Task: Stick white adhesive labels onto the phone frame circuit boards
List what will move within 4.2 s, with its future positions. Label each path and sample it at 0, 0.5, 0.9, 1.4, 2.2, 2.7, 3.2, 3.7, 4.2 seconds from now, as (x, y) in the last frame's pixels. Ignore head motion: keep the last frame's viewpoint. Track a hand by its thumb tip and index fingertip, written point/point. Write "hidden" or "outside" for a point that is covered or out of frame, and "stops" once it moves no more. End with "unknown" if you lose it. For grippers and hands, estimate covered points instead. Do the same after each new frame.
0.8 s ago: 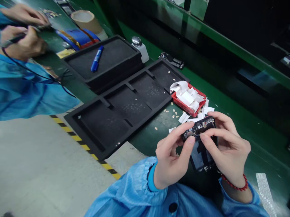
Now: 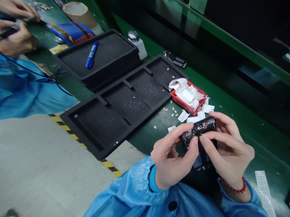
black phone frame with circuit board: (200, 142) (201, 142) (202, 142) (205, 146) (259, 118) (265, 129) stops
black phone frame with circuit board: (220, 142) (220, 142) (220, 142) (220, 142) (220, 142) (220, 141) (207, 138) stops
left hand: (194, 137)/(194, 126) (196, 137)/(196, 125) (195, 138)/(194, 125) (198, 135)/(197, 122) (190, 129)/(193, 125) (205, 142)/(202, 128) (199, 133)/(201, 122) (201, 130)/(190, 109) (199, 134)/(193, 110)
right hand: (200, 137)/(201, 137) (205, 136)/(205, 136) (201, 136)/(205, 137) (203, 134)/(213, 129) (244, 126)/(250, 114) (215, 151)/(226, 133) (198, 151)/(215, 137) (205, 155)/(209, 146) (204, 155)/(202, 154)

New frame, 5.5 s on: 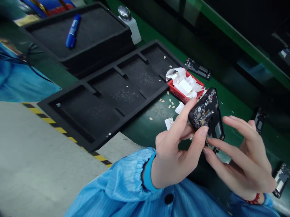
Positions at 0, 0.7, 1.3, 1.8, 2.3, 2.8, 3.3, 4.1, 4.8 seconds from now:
black phone frame with circuit board: hidden hidden hidden hidden hidden hidden (198, 123) (188, 117) (201, 129)
left hand: (202, 132)/(197, 96) (202, 128)/(195, 91) (209, 119)/(203, 96) (207, 120)/(202, 97) (207, 119)/(203, 97) (203, 116)/(202, 98) (197, 112)/(194, 96) (193, 110)/(189, 95) (192, 112)/(173, 101)
right hand: (207, 147)/(206, 145) (209, 143)/(208, 144) (216, 149)/(209, 145) (211, 142)/(211, 142) (208, 141)/(206, 142) (206, 141)/(203, 139) (212, 134)/(211, 136) (194, 130)/(198, 133) (224, 102)/(217, 116)

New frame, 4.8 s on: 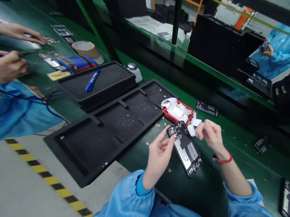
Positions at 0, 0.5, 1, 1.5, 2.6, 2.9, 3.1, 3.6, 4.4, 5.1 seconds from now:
black phone frame with circuit board: (184, 148) (180, 146) (173, 145) (189, 149) (188, 151) (187, 147) (185, 150) (179, 151) (184, 152) (185, 151)
left hand: (179, 135)/(167, 126) (174, 133)/(165, 125) (165, 133)/(164, 127) (179, 143)/(183, 142) (179, 145)/(183, 145) (180, 144)/(184, 146) (176, 142)/(180, 137) (169, 140)/(172, 137) (177, 143)/(178, 140) (181, 145)/(174, 128)
right hand: (204, 124)/(201, 135) (195, 124)/(195, 128) (178, 122)/(177, 116) (188, 141)/(187, 141) (185, 141)/(184, 142) (186, 143)/(185, 144) (193, 143)/(192, 147) (184, 111)/(181, 111) (186, 144)/(186, 146) (186, 142)/(187, 145)

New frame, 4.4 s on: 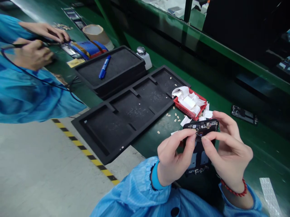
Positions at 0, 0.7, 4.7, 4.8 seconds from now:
black phone frame with circuit board: (200, 147) (202, 146) (222, 155) (228, 161)
left hand: (191, 136)/(194, 134) (196, 139)/(191, 120) (210, 147)/(209, 144) (217, 153)/(220, 155)
right hand: (202, 138)/(203, 141) (202, 136)/(204, 140) (225, 154)/(222, 153) (225, 152)/(221, 152)

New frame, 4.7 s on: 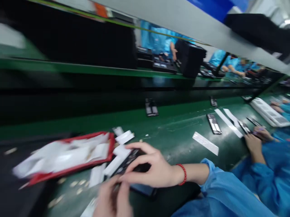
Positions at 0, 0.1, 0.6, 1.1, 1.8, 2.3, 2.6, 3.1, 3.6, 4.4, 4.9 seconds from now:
black phone frame with circuit board: (138, 172) (137, 177) (126, 184) (84, 210) outside outside outside outside outside hidden outside
small white label sheet: (89, 209) (89, 209) (89, 209) (89, 209) (89, 209) (89, 209) (89, 209) (89, 209) (89, 209) (89, 209) (97, 203)
left hand: (126, 178)/(125, 175) (123, 183)/(129, 180) (106, 186)/(119, 186) outside/(64, 210) outside outside unknown
right hand: (121, 182)/(128, 178) (122, 178)/(123, 181) (118, 177)/(117, 180) (71, 179)/(80, 182) (24, 185)/(35, 182) outside outside outside outside (100, 179)/(92, 185) (99, 210)/(94, 192)

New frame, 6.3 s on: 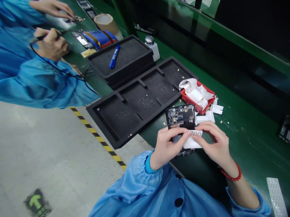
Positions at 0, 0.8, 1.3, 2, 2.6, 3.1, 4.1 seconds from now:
black phone frame with circuit board: (181, 127) (185, 128) (184, 129) (176, 123) (183, 152) (187, 150) (196, 131)
small white label sheet: (193, 139) (196, 140) (196, 139) (190, 133) hidden hidden hidden
left hand: (190, 131)/(190, 135) (191, 132)/(193, 133) (190, 130)/(193, 133) (180, 124)/(186, 119) (191, 143)/(198, 115) (195, 140)/(186, 100) (195, 141)/(204, 102)
right hand: (194, 134)/(195, 130) (199, 136)/(200, 132) (202, 134)/(203, 135) (203, 127)/(201, 131) (194, 119)/(187, 111) (188, 115)/(188, 118) (200, 132)/(202, 139)

